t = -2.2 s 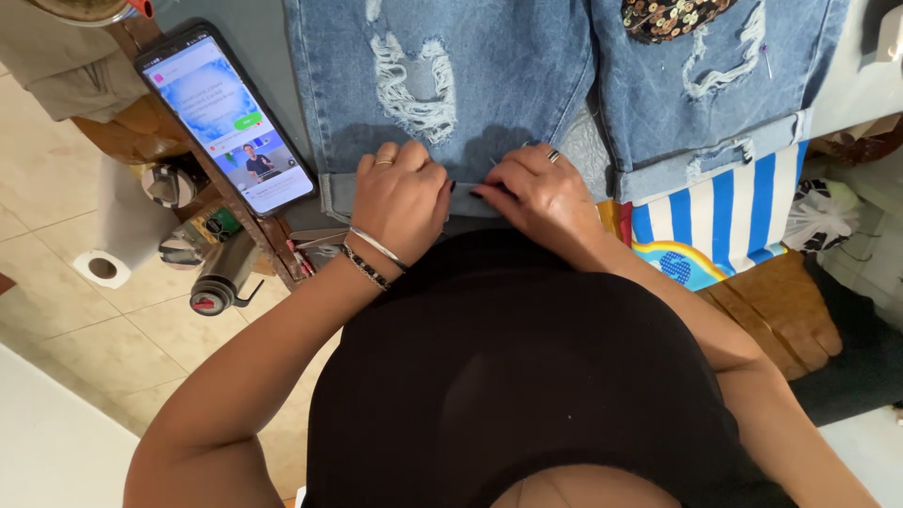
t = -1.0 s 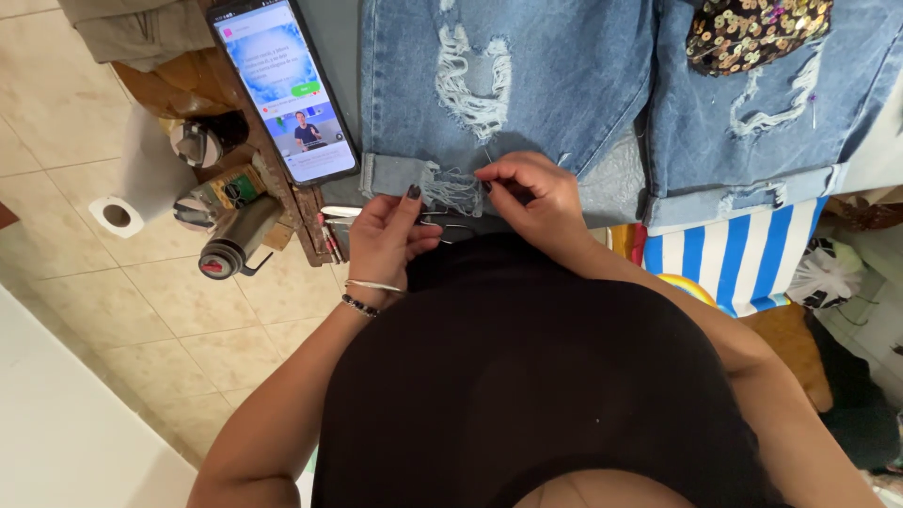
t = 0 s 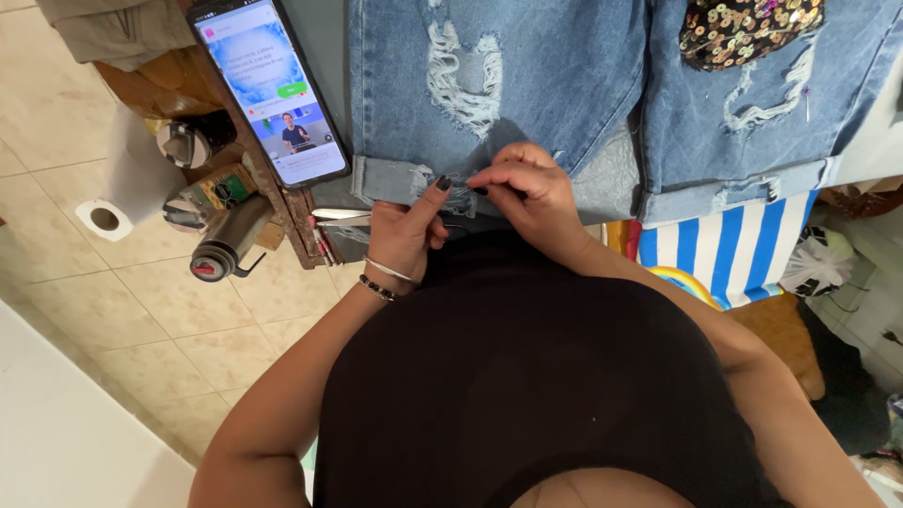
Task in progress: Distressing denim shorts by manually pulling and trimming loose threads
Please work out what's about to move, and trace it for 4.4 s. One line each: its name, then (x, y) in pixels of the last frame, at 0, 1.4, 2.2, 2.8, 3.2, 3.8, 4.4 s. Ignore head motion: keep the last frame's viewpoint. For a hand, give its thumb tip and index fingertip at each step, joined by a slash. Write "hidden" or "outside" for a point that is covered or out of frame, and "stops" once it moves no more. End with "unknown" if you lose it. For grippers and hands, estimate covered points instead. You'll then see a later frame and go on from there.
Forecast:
left hand: (448, 180)/(437, 205) (445, 182)/(429, 207) (451, 185)/(434, 212) (450, 183)/(438, 218) (435, 190)/(428, 220) (420, 179)/(425, 193) (419, 178)/(423, 195)
right hand: (482, 182)/(476, 181) (475, 194)/(479, 190) (473, 190)/(476, 187) (471, 194)/(475, 190) (490, 208)/(496, 183) (488, 185)/(489, 177) (488, 192)/(490, 186)

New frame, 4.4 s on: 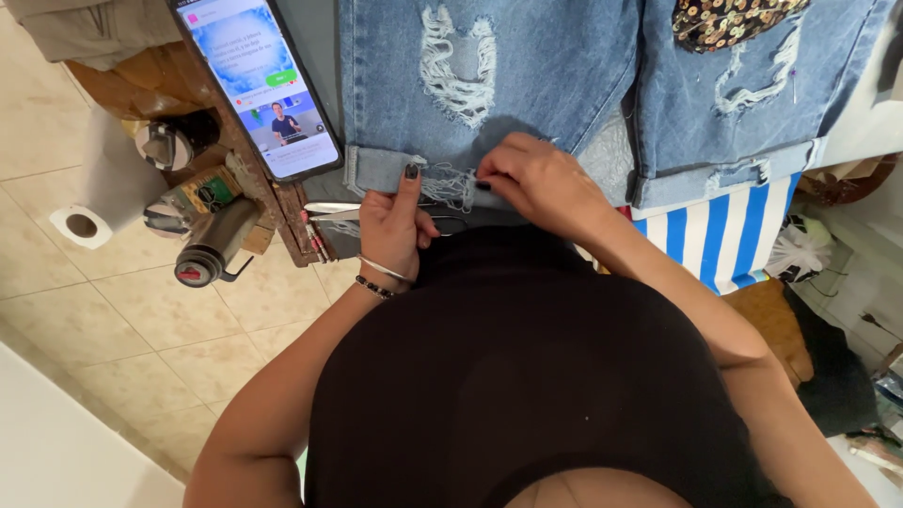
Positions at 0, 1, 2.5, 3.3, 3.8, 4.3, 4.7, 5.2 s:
ripped blue denim shorts: (586, 90) (592, 95) (567, 86) (564, 89) (595, 73) stops
left hand: (415, 168)/(419, 185) (504, 181)/(498, 168) (373, 209)/(391, 187) (351, 214)/(361, 196) (227, 203)/(236, 196) (382, 194)/(385, 189) stops
right hand: (485, 180)/(487, 174) (540, 194)/(540, 174) (417, 160)/(405, 152) (409, 163)/(409, 153) (597, 151)/(596, 146) (542, 230)/(564, 206) (532, 224)/(560, 205) (533, 222)/(551, 228)

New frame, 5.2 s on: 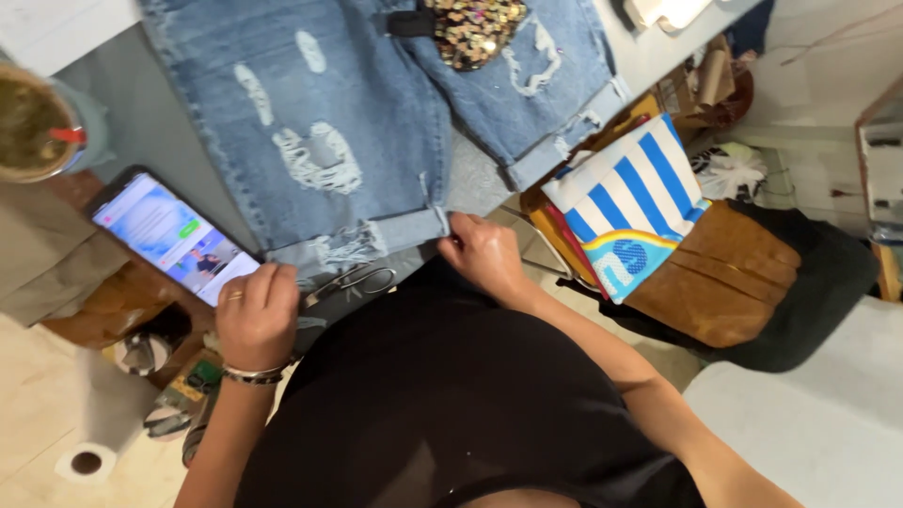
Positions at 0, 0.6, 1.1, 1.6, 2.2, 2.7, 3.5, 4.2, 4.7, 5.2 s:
sequined pincushion: (476, 30) (476, 30) (476, 30) (476, 30) (501, 4) (529, 25) (524, 165) (376, 82) outside outside
purple-headed sewing pin: hidden hidden hidden hidden (599, 34) (607, 39) (595, 126) hidden hidden hidden
left hand: (290, 269)/(289, 269) (264, 298)/(271, 281) (343, 241)/(345, 222) (428, 170)/(389, 140) (499, 66)/outside (551, 83)/outside (537, 205)/(499, 136) (397, 152)/(331, 72) outside (422, 95)/(387, 2)
right hand: (439, 241)/(456, 239) (490, 224)/(496, 215) (549, 158)/(553, 150) (615, 82)/(618, 76) (582, 43)/(585, 39) (586, 53)/(591, 45) (556, 145)/(554, 147) (523, 114)/(510, 88) (649, 85)/(639, 77) (638, 190)/(631, 182)

